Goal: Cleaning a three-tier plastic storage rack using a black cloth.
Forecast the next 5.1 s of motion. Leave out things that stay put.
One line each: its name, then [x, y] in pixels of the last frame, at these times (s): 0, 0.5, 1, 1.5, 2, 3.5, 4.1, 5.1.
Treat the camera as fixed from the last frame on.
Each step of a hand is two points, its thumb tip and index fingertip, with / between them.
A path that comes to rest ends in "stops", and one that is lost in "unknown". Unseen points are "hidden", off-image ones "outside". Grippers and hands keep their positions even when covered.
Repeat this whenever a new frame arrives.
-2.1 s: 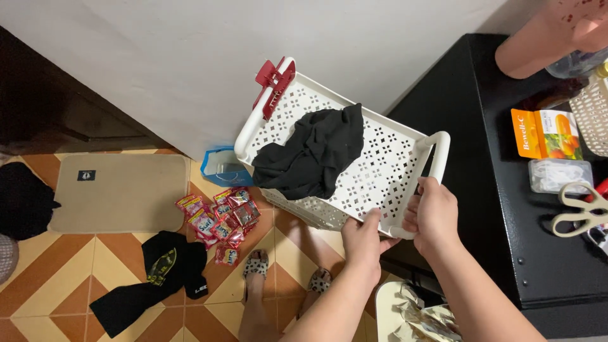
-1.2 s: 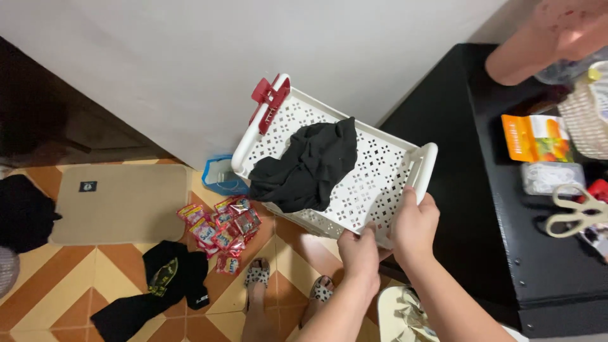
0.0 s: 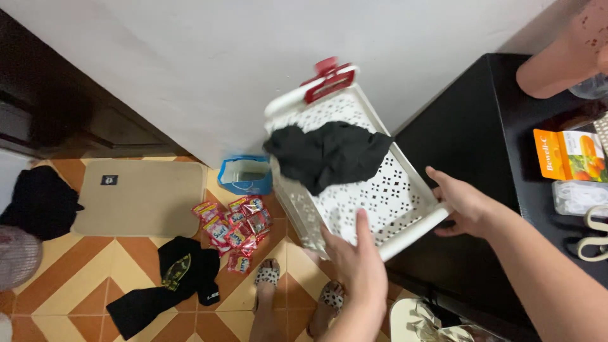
white plastic tiered storage rack: [351, 181] [370, 171] [378, 172] [361, 174] [359, 157] [407, 177] [373, 136] [355, 142]
black cleaning cloth: [329, 154] [329, 154] [329, 154] [382, 115] [397, 119] [389, 185] [388, 176] [415, 141]
left hand: [364, 206]/[320, 224] [344, 183]/[328, 191] [333, 168]/[325, 189] [304, 158]/[274, 150] [296, 159]/[289, 158] [354, 194]/[351, 183] [328, 123]/[327, 113] [331, 224]/[334, 220]
right hand: [430, 175]/[423, 200] [430, 206]/[403, 227] [425, 221]/[407, 232] [366, 139]/[391, 100] [373, 134]/[404, 104] [372, 201]/[369, 168] [392, 202]/[372, 170] [407, 168]/[398, 136]

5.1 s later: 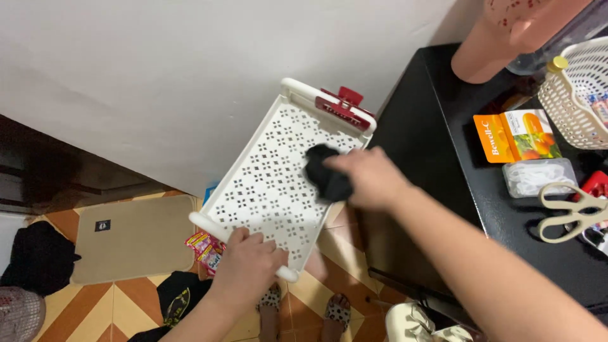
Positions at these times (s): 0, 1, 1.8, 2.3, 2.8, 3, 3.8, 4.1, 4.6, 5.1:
white plastic tiered storage rack: [283, 181] [299, 182] [314, 170] [262, 175] [228, 166] [262, 173] stops
black cleaning cloth: [329, 173] [366, 260] [380, 253] [332, 279] [326, 242] [331, 232] [343, 248] [353, 227] [350, 226] [347, 229]
left hand: [277, 271]/[277, 266] [287, 208]/[273, 172] [279, 217]/[290, 206] [290, 221]/[293, 211] [267, 200]/[270, 189] [283, 197]/[287, 193] [337, 248]/[342, 232] [346, 230]/[348, 213] [340, 226]/[344, 210] [337, 224]/[341, 213]
right hand: [344, 195]/[328, 164] [376, 243]/[375, 239] [393, 224]/[377, 224] [327, 266]/[347, 250] [320, 240]/[345, 211] [322, 235]/[348, 212] [353, 250]/[350, 242] [360, 231]/[363, 221] [357, 206]/[361, 189] [359, 198]/[360, 189]

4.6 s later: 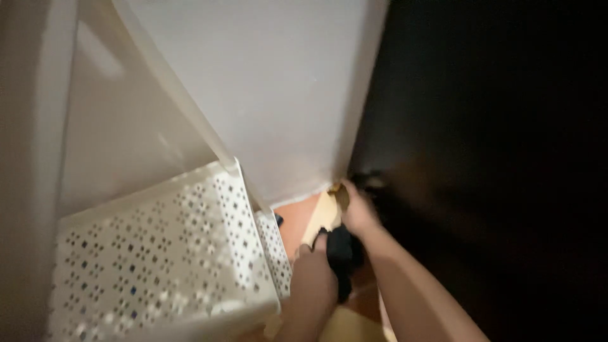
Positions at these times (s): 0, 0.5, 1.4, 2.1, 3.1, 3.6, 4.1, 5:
white plastic tiered storage rack: [143, 237] [143, 237] [143, 237] [143, 237] [143, 237] [128, 185] [181, 164] [234, 126]
black cleaning cloth: [342, 256] [340, 262] hidden hidden outside [151, 309] outside [65, 267]
right hand: [346, 211]/[343, 180] [343, 197]/[339, 181] unknown

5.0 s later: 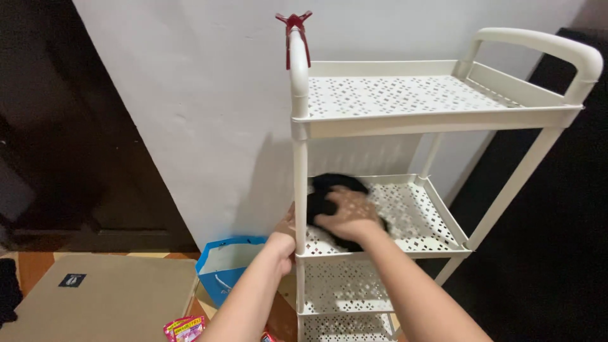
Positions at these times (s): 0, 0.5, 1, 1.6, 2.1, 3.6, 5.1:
white plastic tiered storage rack: [394, 185] [385, 181] [367, 197] [387, 166] [396, 165] [391, 170] [406, 173]
black cleaning cloth: [337, 204] [383, 201] [379, 208] [372, 207] [339, 200] [338, 249] [340, 204]
left hand: [301, 210]/[302, 201] [308, 209]/[313, 204] [301, 197]/[307, 196] [301, 216]/[302, 209] [295, 207]/[295, 198] [302, 203]/[303, 194] [310, 207]/[306, 195]
right hand: [316, 221]/[331, 194] [366, 207]/[381, 175] [359, 229]/[362, 189] [354, 219]/[350, 188] [318, 221]/[297, 187] [333, 248]/[317, 222] [319, 214]/[322, 182]

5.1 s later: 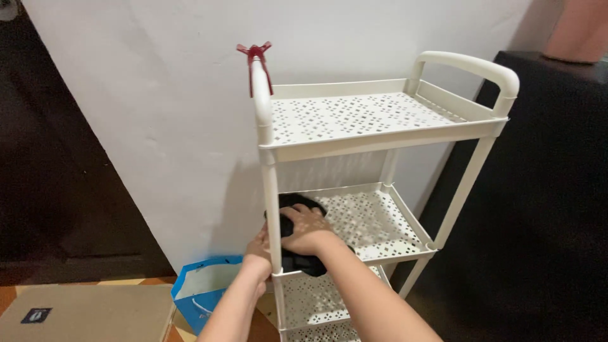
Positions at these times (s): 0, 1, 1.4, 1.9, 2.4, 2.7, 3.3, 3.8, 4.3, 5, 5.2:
white plastic tiered storage rack: [361, 195] [360, 183] [372, 182] [354, 180] [365, 187] [370, 193] [364, 190] [342, 191] [358, 192] stops
black cleaning cloth: [302, 231] [355, 208] [313, 213] [335, 216] [273, 243] [276, 225] [299, 227] [385, 206] [300, 228] [256, 225] [268, 261]
left hand: [274, 236]/[270, 223] [270, 228]/[261, 210] [275, 233]/[277, 234] [269, 232]/[274, 221] [306, 287]/[282, 267] [309, 282]/[287, 271] [301, 272]/[286, 268] [298, 265]/[283, 266] [276, 273]/[268, 245] [272, 289]/[271, 271] [278, 288]/[271, 266]
right hand: [282, 243]/[284, 210] [349, 203]/[342, 174] [305, 205]/[306, 179] [335, 198]/[343, 162] [262, 257]/[276, 229] [270, 229]/[283, 197] [286, 220]/[309, 187] [391, 209]/[396, 179] [303, 200]/[284, 203] [247, 218]/[254, 201] [261, 262]/[263, 243]

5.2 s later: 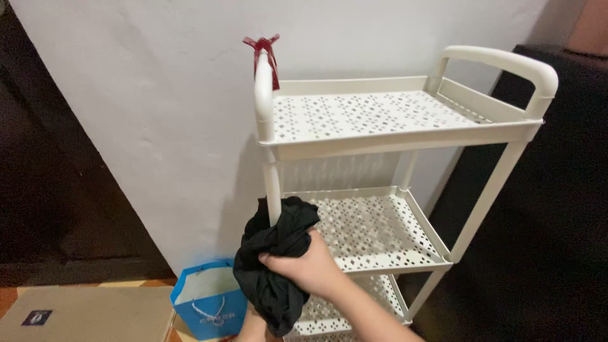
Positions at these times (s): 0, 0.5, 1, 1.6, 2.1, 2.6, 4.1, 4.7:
white plastic tiered storage rack: [372, 190] [360, 186] [364, 178] [358, 190] [352, 185] [372, 203] [317, 187] [339, 194]
black cleaning cloth: [275, 258] [309, 206] [283, 200] [279, 185] [273, 192] [294, 246] [336, 231] [350, 237]
left hand: [286, 286]/[280, 263] [264, 204]/[277, 202] [284, 222]/[280, 210] [280, 226]/[280, 218] [285, 219]/[283, 207] [269, 201]/[276, 192] [254, 208]/[256, 200] [435, 286]/[419, 263]
right hand: [268, 259]/[271, 240] [312, 191]/[331, 174] [265, 157]/[279, 134] [274, 157]/[278, 144] [268, 162]/[282, 153] [291, 242]/[292, 230] [330, 216]/[349, 197] [444, 180]/[450, 204]

